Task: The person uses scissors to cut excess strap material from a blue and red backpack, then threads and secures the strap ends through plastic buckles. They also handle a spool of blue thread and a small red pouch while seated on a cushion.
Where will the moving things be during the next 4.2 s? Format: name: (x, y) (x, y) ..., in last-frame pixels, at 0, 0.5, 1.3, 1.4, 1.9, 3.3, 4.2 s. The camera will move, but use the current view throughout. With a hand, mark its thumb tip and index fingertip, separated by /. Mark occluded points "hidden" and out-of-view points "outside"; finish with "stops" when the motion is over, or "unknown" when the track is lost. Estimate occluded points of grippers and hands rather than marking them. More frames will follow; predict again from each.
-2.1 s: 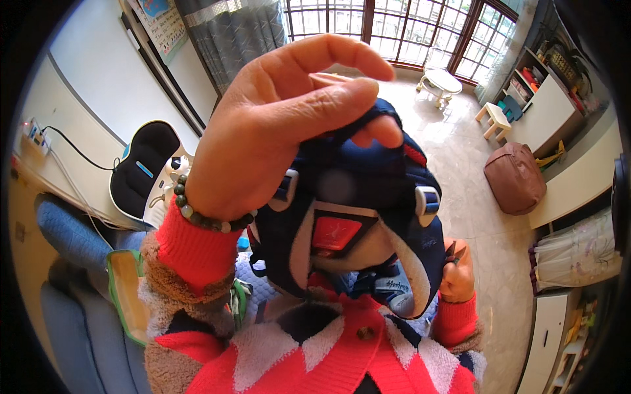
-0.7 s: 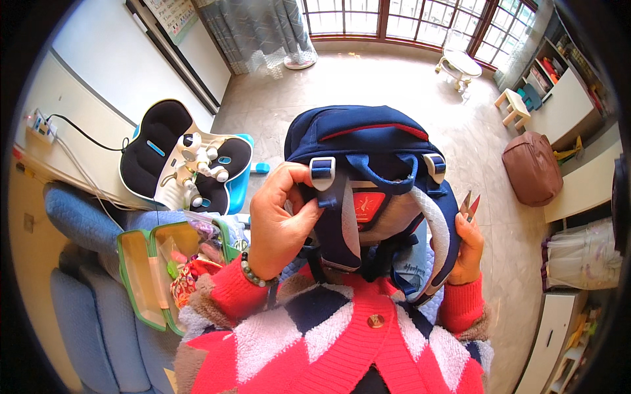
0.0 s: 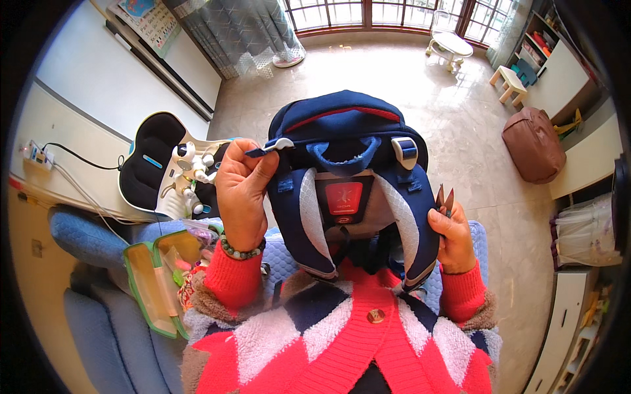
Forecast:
blue and red backpack: (347, 177) (335, 175) (337, 170) (338, 170) (333, 172) (390, 210) (382, 189)
small blue-handled thread scissors: (444, 205) (428, 207) (406, 193) (400, 188) (414, 184) hidden (557, 150)
left hand: (271, 154)/(258, 150) (258, 173)/(261, 161) (280, 186)/(266, 159) (282, 189)/(265, 156) (280, 202)/(293, 190) (162, 95)/(210, 61) (106, 109)/(114, 92)
right hand: (432, 212)/(419, 205) (413, 210)/(395, 202) (385, 197)/(386, 190) (383, 192)/(384, 189) (397, 189)/(393, 186) (526, 115)/(498, 104) (544, 143)/(538, 145)

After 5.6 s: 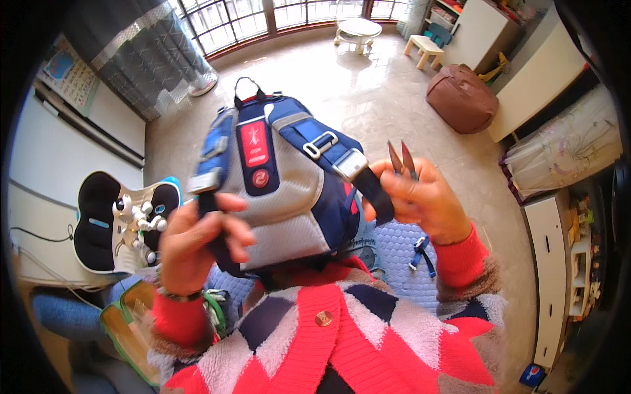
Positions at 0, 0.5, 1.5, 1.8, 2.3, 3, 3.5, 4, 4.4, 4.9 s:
blue and red backpack: (278, 182) (271, 185) (267, 186) (253, 196) (244, 211) (187, 150) (214, 186) (222, 144) (227, 150) (252, 156)
small blue-handled thread scissors: (404, 165) (349, 239) (315, 124) (338, 118) (348, 93) outside outside outside hidden hidden
left hand: (209, 210)/(236, 204) (302, 209)/(314, 218) (333, 287)/(335, 262) (212, 299)/(266, 259) (146, 169)/(183, 137) unknown
right hand: (385, 176)/(371, 186) (331, 245)/(323, 247) (301, 131)/(294, 139) (317, 145)/(295, 134) (326, 107)/(315, 107) unknown

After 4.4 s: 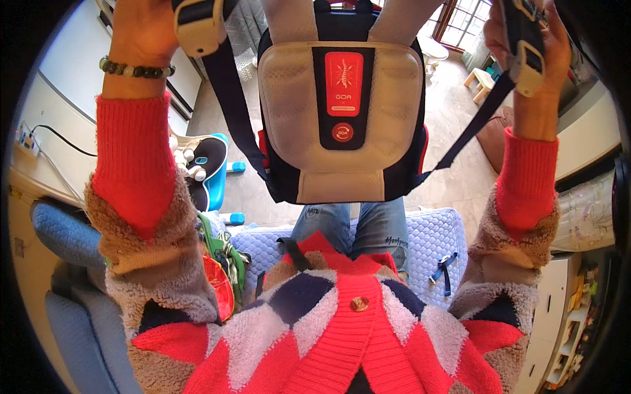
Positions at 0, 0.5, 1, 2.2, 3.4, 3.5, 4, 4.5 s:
blue and red backpack: (342, 108) (346, 127) (349, 141) (343, 191) (349, 191) stops
small blue-handled thread scissors: hidden hidden hidden (426, 226) (417, 191) (400, 188) (432, 200) (422, 184)
right hand: (531, 3)/outside outside (452, 262)/(444, 251) (414, 230)/(413, 221) (402, 192)/(408, 181) (395, 190)/(402, 181) (418, 196)/(417, 200) (425, 192)/(421, 197)

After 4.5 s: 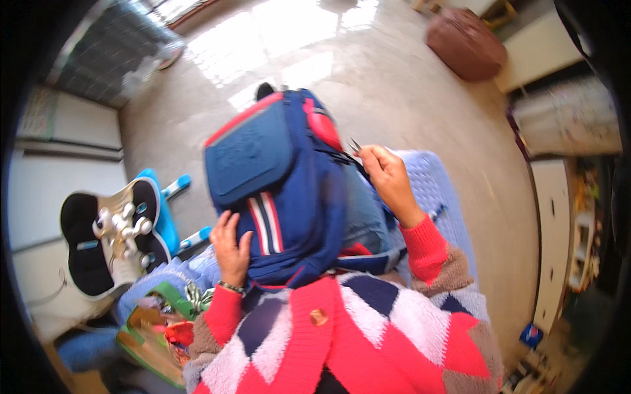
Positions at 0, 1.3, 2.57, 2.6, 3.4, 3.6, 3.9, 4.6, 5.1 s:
blue and red backpack: (278, 185) (275, 185) (290, 177) (289, 176) (296, 151) (297, 153) (294, 180) (290, 178) (264, 126)
small blue-handled thread scissors: (356, 149) (441, 271) stops
left hand: (247, 234)/(236, 216) (245, 225)/(233, 209) (237, 208)/(232, 196) (238, 207)/(231, 193) (235, 232)/(221, 210) (232, 229)/(219, 207) (233, 217)/(236, 206) (255, 244)/(244, 213) (220, 236)/(219, 201)
right hand: (365, 154)/(362, 159) (439, 249)/(445, 251) (328, 137)/(326, 124) (331, 138)/(329, 123) (374, 156)/(375, 130) (372, 148)/(375, 124) (347, 145)/(345, 131) (355, 183)/(348, 167) (339, 121)/(317, 118)

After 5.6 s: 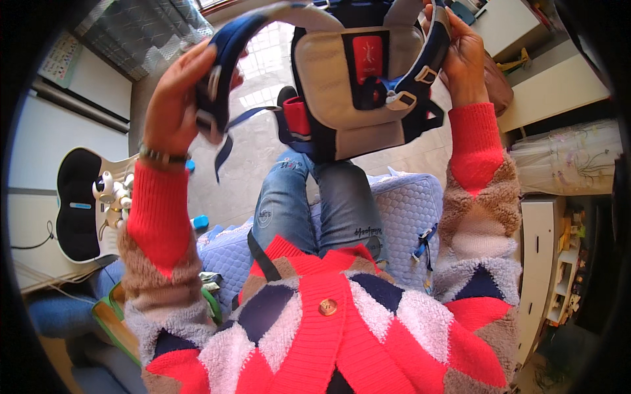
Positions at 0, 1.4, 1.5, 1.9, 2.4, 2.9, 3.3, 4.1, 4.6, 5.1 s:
blue and red backpack: (360, 79) (387, 118) stops
needle with dark blue thread: hidden (430, 267) (430, 267) (430, 267) (426, 261) (430, 266) (410, 239) (167, 269) hidden hidden
left hand: (201, 56)/(233, 39) (290, 207)/(294, 199) (292, 210)/(297, 203) (292, 215)/(299, 208) (291, 218)/(300, 208) (296, 218)/(302, 208) (336, 219)/(349, 207) (147, 289)/(157, 286) (120, 337)/(124, 333) (178, 318)/(150, 305)
right hand: (452, 12)/(435, 2) (473, 222)/(472, 218) (469, 249)/(468, 245) (426, 283)/(427, 282) (415, 273)/(418, 273) (431, 276)/(433, 276) (412, 234)/(414, 232) (424, 88)/(416, 93) (494, 85)/(496, 95) (475, 94)/(474, 99)

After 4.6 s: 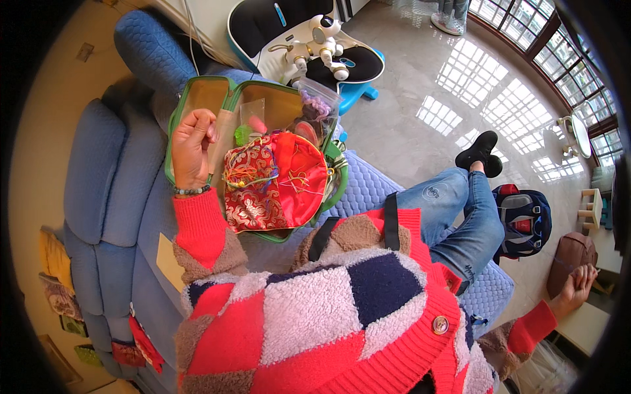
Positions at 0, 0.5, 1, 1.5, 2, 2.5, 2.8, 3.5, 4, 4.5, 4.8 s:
small blue-handled thread scissors: hidden hidden hidden hidden (436, 351) (479, 312) (410, 203) (268, 177) hidden hidden hidden
short blue strap with buckle: (466, 325) (466, 325) (466, 325) (466, 325) (466, 325) hidden hidden hidden hidden (473, 316) (476, 317)
red brocade pouch: (276, 181) (280, 181) (289, 179) (278, 170) (295, 173) (296, 175) (285, 175) (279, 182) (323, 194) (343, 209) (349, 210)
left hand: (208, 117)/(216, 120) (278, 170)/(274, 132) (313, 185)/(309, 152) (251, 153)/(255, 132) (278, 134)/(286, 128) (287, 160)/(278, 140) (281, 182)/(277, 154) (262, 190)/(250, 197) (290, 188)/(293, 165) (316, 170)/(320, 157) (325, 175)/(330, 162)
right hand: (596, 272)/(591, 279) (585, 266)/(583, 267) (521, 216)/(513, 211) (496, 310)/(495, 310) (424, 352)/(425, 358) (476, 312)/(476, 323) (423, 209)/(419, 221) (271, 188)/(279, 191) (503, 222)/(496, 237) (467, 320)/(466, 325) (479, 315)/(474, 320)

